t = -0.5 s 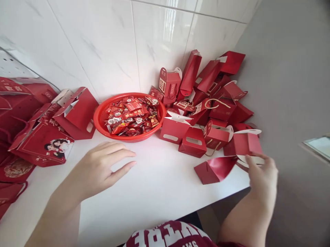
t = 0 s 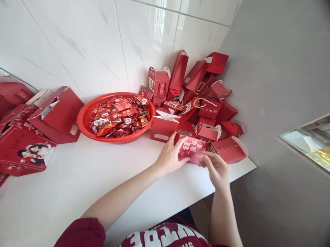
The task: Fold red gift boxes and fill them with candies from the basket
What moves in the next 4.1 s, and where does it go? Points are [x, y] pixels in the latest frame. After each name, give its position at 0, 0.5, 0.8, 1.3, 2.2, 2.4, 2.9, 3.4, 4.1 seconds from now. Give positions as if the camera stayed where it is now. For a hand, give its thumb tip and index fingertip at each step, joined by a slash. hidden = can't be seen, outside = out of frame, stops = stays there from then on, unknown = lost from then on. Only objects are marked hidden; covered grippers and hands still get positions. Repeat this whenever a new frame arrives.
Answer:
red floral gift pouch: [193, 150] [183, 155] [155, 161] [133, 154] [138, 155] [138, 155] [133, 162] [135, 170] [138, 173]
red double-happiness box with rounded flaps: [229, 150] [230, 149] [230, 149] [178, 91] [169, 106] stops
red double-happiness box with rounded flaps: hidden hidden hidden [240, 162] [257, 124] [221, 81] [192, 99] stops
left hand: [188, 158]/[187, 137] [176, 154]/[168, 136] [141, 151]/[150, 153] [120, 160]/[128, 158] [128, 175]/[133, 156] [128, 174]/[133, 156] [129, 174]/[130, 157] [123, 173]/[127, 152] [127, 168]/[132, 163]

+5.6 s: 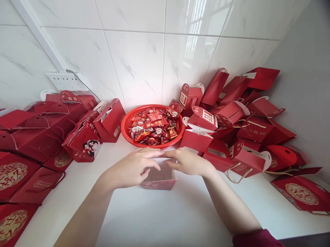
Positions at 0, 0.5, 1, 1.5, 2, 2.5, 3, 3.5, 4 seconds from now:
red floral gift pouch: [159, 176] [153, 174] [150, 162] [152, 159] [154, 159] [149, 162] [149, 161] [152, 162] [154, 167]
large plain red candy packet: hidden hidden hidden [152, 125] [169, 126] [170, 130] stops
red and white wrapped candy: hidden hidden hidden hidden hidden [146, 138] [156, 131] hidden hidden
left hand: [146, 169]/[157, 173] [136, 167]/[159, 160] [135, 164]/[159, 157] [140, 159]/[161, 151] [142, 160]/[163, 152] [137, 160]/[155, 154] [146, 161]/[155, 154] [152, 159]/[157, 155] [152, 163]/[162, 161]
right hand: [168, 162]/[158, 160] [173, 159]/[167, 149] [147, 141]/[138, 136] [154, 126]/[154, 129] [165, 123]/[161, 118] [142, 144]/[139, 143] [159, 122]/[157, 126] [166, 131]/[159, 132] [156, 136]/[159, 139]

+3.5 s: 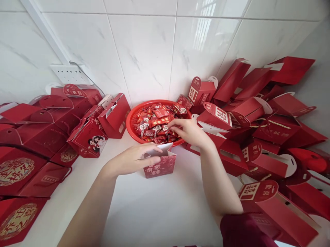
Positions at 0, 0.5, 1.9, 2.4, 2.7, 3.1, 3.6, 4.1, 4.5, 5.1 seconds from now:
red floral gift pouch: [160, 162] [161, 169] [162, 177] [162, 172] [157, 164] [155, 165] [156, 168] [156, 167] [150, 172] [104, 140]
red candy with white label: hidden hidden hidden [169, 129] [164, 128] [155, 141] hidden hidden hidden hidden
left hand: [159, 160]/[164, 154] [159, 164]/[170, 161] [154, 188]/[177, 163] [156, 180]/[174, 159] [152, 153]/[164, 151] [148, 144]/[156, 138] [154, 168]/[158, 154] [147, 159]/[152, 164] [143, 161]/[132, 175] [105, 131]/[96, 139]
right hand: [174, 129]/[167, 129] [163, 134]/[166, 137] [167, 130]/[163, 124] [173, 127]/[165, 125] [170, 127]/[166, 127] [166, 140]/[159, 138] [167, 159]/[157, 140] [165, 155]/[162, 160] [165, 153]/[161, 156] [172, 171]/[165, 159]

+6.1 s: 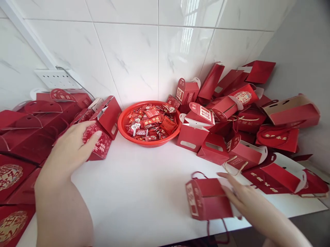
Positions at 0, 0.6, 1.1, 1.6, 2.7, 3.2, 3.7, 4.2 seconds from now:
red gift box with red cord handles: [209, 199] [151, 167] [159, 170] [152, 168] [154, 170] [157, 178] [153, 167] [154, 164]
left hand: [99, 132]/[96, 122] [150, 157]/[151, 165] [147, 161]/[155, 153] [142, 159]/[135, 158] [145, 159]/[140, 166] [151, 162]/[148, 162] [144, 153]/[140, 161] [149, 177]/[147, 156]
right hand: [228, 186]/[220, 178] [159, 144]/[159, 145] [156, 158]/[159, 155] [172, 167]/[169, 163] [162, 155]/[160, 159] [165, 158]/[163, 163] [159, 180]/[157, 174] [159, 176]/[159, 178]

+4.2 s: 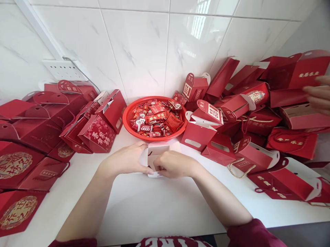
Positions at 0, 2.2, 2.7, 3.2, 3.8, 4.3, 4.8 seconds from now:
red candy with white patterned ends: hidden hidden hidden [143, 122] [155, 122] [150, 124] [158, 154]
left hand: [152, 172]/[151, 151] [149, 172]/[156, 148] [155, 172]/[156, 144] unknown
right hand: [162, 172]/[162, 174] [177, 152]/[168, 153] [173, 153]/[167, 157] [147, 127]/[144, 123] [149, 125]/[152, 125] [149, 126]/[153, 126] [163, 152]/[156, 149]

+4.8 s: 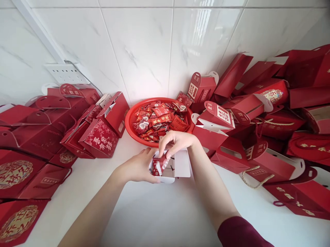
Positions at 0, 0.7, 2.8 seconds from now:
red candy with white patterned ends: [163, 163] [177, 166] [164, 174]
right hand: [169, 161]/[161, 157] [182, 165]/[178, 157] [160, 142]/[156, 135]

